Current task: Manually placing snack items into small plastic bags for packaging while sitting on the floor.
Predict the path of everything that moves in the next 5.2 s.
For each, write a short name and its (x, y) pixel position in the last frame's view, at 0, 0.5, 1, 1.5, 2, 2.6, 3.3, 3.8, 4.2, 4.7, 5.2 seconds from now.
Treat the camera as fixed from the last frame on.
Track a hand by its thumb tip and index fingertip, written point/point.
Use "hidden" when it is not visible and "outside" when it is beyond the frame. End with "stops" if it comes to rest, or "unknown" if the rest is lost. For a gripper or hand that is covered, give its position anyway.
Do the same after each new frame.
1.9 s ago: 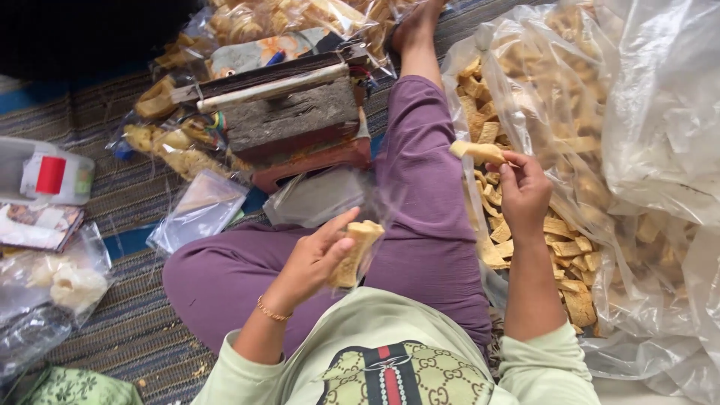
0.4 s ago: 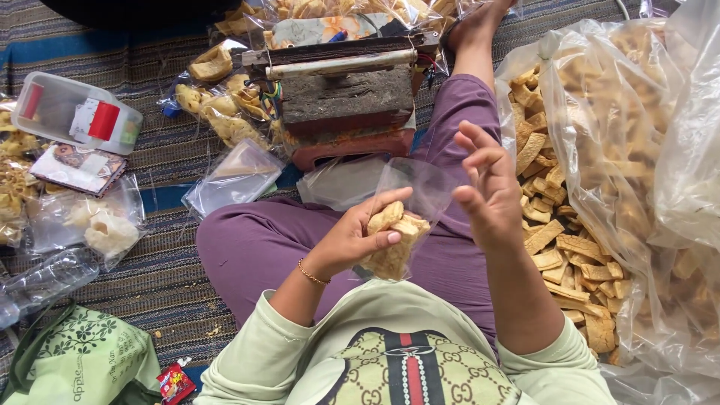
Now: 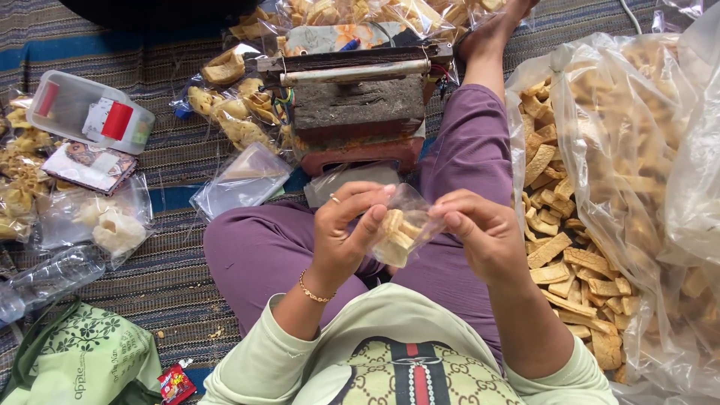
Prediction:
small clear plastic bag of snacks: (401, 228) (384, 222) (382, 159) (372, 127) (370, 141) (366, 208) hidden hidden hidden hidden hidden
small clear plastic bag: hidden hidden hidden hidden hidden hidden hidden hidden (394, 205) (448, 282) (398, 236)
bunch of yellow cracker sticks: hidden hidden hidden hidden hidden hidden hidden hidden (563, 248) (612, 244) (617, 207)
left hand: (384, 209)/(393, 193) (357, 207)/(351, 204) (349, 159)/(352, 155) (334, 82)/(333, 87) (341, 100)/(343, 100) (310, 186)/(313, 160) (350, 205)/(337, 186) (336, 195)/(343, 174) (391, 219)/(389, 205) (416, 264)/(416, 235) (372, 215)/(384, 200)
right hand: (446, 214)/(436, 210) (428, 209)/(433, 210) (403, 151)/(400, 155) (399, 74)/(399, 77) (406, 98)/(404, 91) (392, 238)/(387, 201) (523, 175)/(525, 157) (527, 266)/(556, 244) (546, 267)/(548, 246) (614, 245)/(641, 244) (645, 219)/(652, 185)

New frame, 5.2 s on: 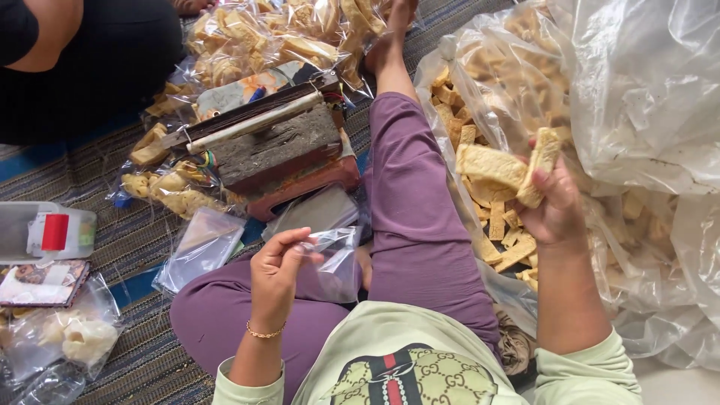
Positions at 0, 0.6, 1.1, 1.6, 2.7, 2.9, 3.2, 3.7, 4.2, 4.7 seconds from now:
small clear plastic bag: (333, 261) (331, 273) (345, 274) (358, 275) (360, 271) (347, 255) (353, 252) (360, 241) (361, 238) (342, 233)
bunch of yellow cracker sticks: (512, 169) (384, 232) (350, 220) (381, 218) (346, 224) (343, 212) (344, 208) (359, 216) (363, 229) (343, 224)
left hand: (301, 249)/(308, 232) (311, 245)/(320, 250) (345, 248)/(336, 213) (362, 271)/(367, 257) (344, 255)/(352, 219) (350, 255)/(349, 214) (364, 262)/(365, 220) (347, 241)/(351, 209) (346, 240)/(355, 214) (331, 247)/(325, 204)
right hand: (534, 173)/(533, 140) (390, 245)/(388, 198) (339, 240)/(343, 197) (390, 200)/(369, 172) (330, 236)/(327, 211) (327, 217)/(333, 187) (325, 199)/(333, 181) (354, 211)/(361, 183) (371, 255)/(370, 213) (353, 242)/(348, 217)

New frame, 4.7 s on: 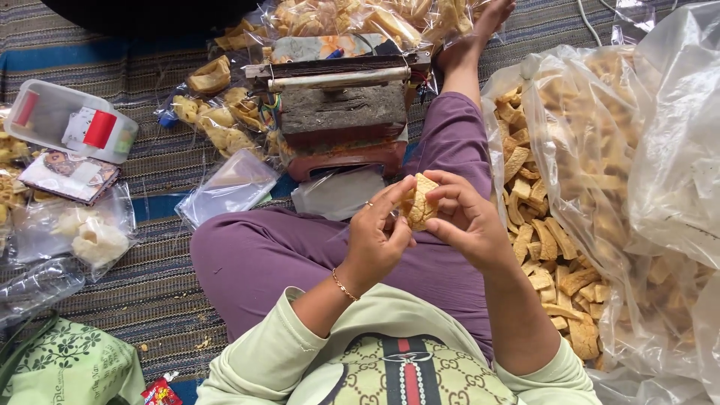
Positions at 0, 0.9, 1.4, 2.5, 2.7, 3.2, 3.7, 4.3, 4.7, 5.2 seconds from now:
small clear plastic bag: (416, 211) (407, 261) (393, 267) (427, 235) (395, 243) (395, 244) (391, 248) (389, 258) (391, 267) (391, 244)
bunch of yellow cracker sticks: (420, 202) (409, 252) (392, 273) (414, 246) (394, 246) (376, 259) (377, 266) (376, 281) (379, 290) hidden
yellow cracker stick: hidden hidden hidden (525, 167) (435, 213) (406, 227) (400, 239) (397, 251) (404, 261) (398, 247)
left hand: (400, 221)/(412, 178) (422, 281)/(415, 228) (410, 230)/(427, 222) (434, 257)/(435, 213) (421, 244)/(418, 205) (414, 232)/(415, 215) (408, 223)/(415, 221) (399, 225)/(403, 199) (406, 258)/(410, 231) (400, 250)/(395, 209)
right hand: (423, 224)/(426, 198) (427, 233)/(419, 221) (418, 247)/(413, 237) (539, 167)/(575, 126) (445, 205)/(432, 168) (424, 211)/(430, 199) (415, 212)/(423, 212) (405, 239)/(405, 213) (420, 232)/(419, 228) (425, 218)/(420, 217)

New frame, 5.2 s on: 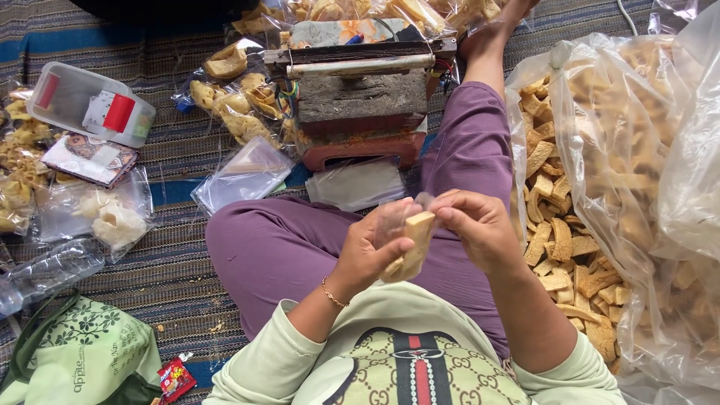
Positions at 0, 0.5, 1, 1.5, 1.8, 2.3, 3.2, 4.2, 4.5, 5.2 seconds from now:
small clear plastic bag: (407, 239) (399, 215) (388, 177) (373, 123) (373, 119) (369, 147) (383, 217) hidden hidden hidden
yellow cracker stick: (415, 242) (397, 218) (390, 171) (376, 118) (376, 113) (374, 142) (398, 212) hidden hidden hidden
small clear plastic bag: hidden hidden hidden hidden hidden hidden hidden (343, 176) (361, 175) (368, 198)
left hand: (418, 245)/(413, 203) (376, 209)/(373, 217) (358, 181)/(366, 178) (338, 84)/(337, 88) (337, 77)/(336, 81) (352, 116)/(355, 118) (395, 229)/(374, 190) (345, 183)/(339, 190) (343, 194)/(353, 179) (358, 200)/(351, 176)
right hand: (443, 214)/(438, 213) (434, 211)/(438, 218) (421, 182)/(415, 180) (401, 75)/(402, 80) (400, 69)/(402, 73) (394, 106)/(399, 87) (382, 258)/(380, 240) (535, 264)/(562, 248) (548, 240)/(576, 225) (535, 255)/(558, 235)

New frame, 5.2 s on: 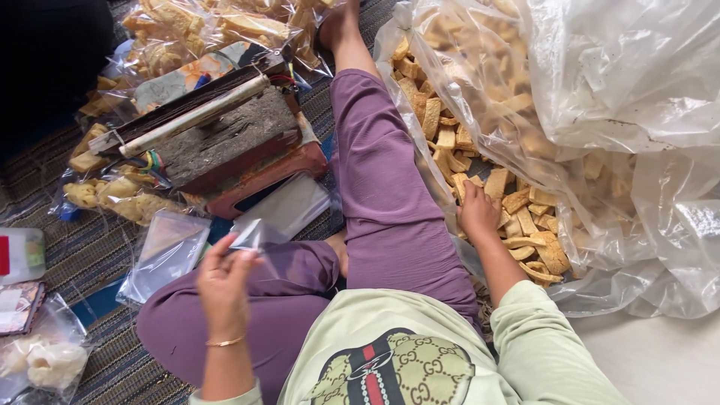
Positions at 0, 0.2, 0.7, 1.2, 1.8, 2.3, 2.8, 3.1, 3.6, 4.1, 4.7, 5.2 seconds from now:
small clear plastic bag: (261, 247) (356, 265) (382, 275) (276, 266) (273, 264) (300, 257) (331, 278) (325, 260) (311, 251) (316, 256) (300, 269) (280, 274)
bunch of yellow cracker sticks: (466, 187) (460, 185) (424, 173) (324, 235) (294, 241) (296, 250) (332, 284) (329, 277) (309, 264) (309, 283) (303, 285) (285, 277)
yellow cracker stick: hidden hidden hidden hidden hidden hidden hidden (425, 145) (389, 126) (332, 195) (295, 262) (274, 288)
left hand: (249, 256)/(234, 236) (360, 291)/(364, 258) (336, 279)/(336, 254) (257, 264)/(257, 257) (242, 261)/(253, 244) (330, 261)/(322, 229) (345, 302)/(342, 255) (329, 285)/(329, 249) (322, 276)/(296, 214) (322, 288)/(306, 227) (315, 279)/(307, 241) (253, 279)/(253, 263)
right hand: (458, 208)/(468, 183) (460, 203)/(467, 179) (427, 179)/(425, 149) (346, 246)/(335, 212) (318, 257)/(305, 224) (304, 229)/(302, 203) (345, 247)/(344, 245) (431, 150)/(419, 135) (416, 114)/(419, 92) (345, 164)/(347, 152) (297, 240)/(300, 220) (311, 236)/(314, 237)

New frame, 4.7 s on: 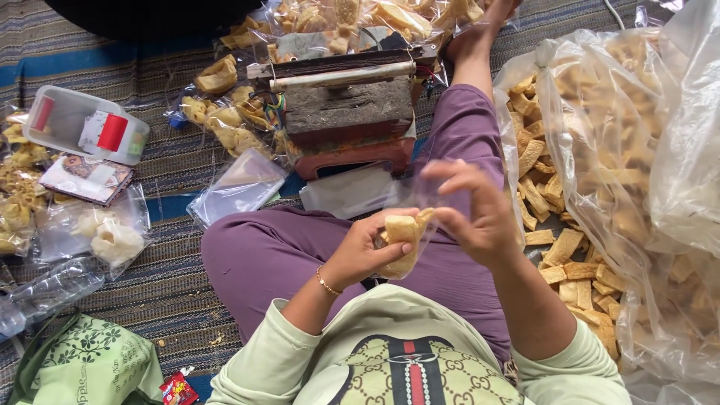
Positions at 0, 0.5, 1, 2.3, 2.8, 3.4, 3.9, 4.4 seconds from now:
small clear plastic bag: (403, 239) (400, 233) (380, 222) (362, 131) (358, 160) (366, 195) (390, 237) (352, 243)
bunch of yellow cracker sticks: (399, 253) (404, 237) (384, 220) (371, 137) (366, 161) (373, 196) (367, 220) (359, 248)
yellow cracker stick: (401, 231) (389, 243) (371, 228) (356, 131) (353, 167) (355, 206) (388, 239) (339, 248)
left hand: (414, 253)/(418, 217) (383, 226)/(386, 213) (354, 213)/(350, 224) (325, 89)/(325, 92) (329, 124)/(330, 127) (325, 172)/(327, 172) (389, 218)/(387, 220) (357, 273)/(324, 171)
right hand: (429, 209)/(435, 193) (438, 212)/(438, 214) (420, 215)/(425, 223) (386, 79)/(387, 85) (431, 105)/(402, 106) (485, 152)/(462, 139) (399, 220)/(395, 213) (368, 266)/(366, 255)

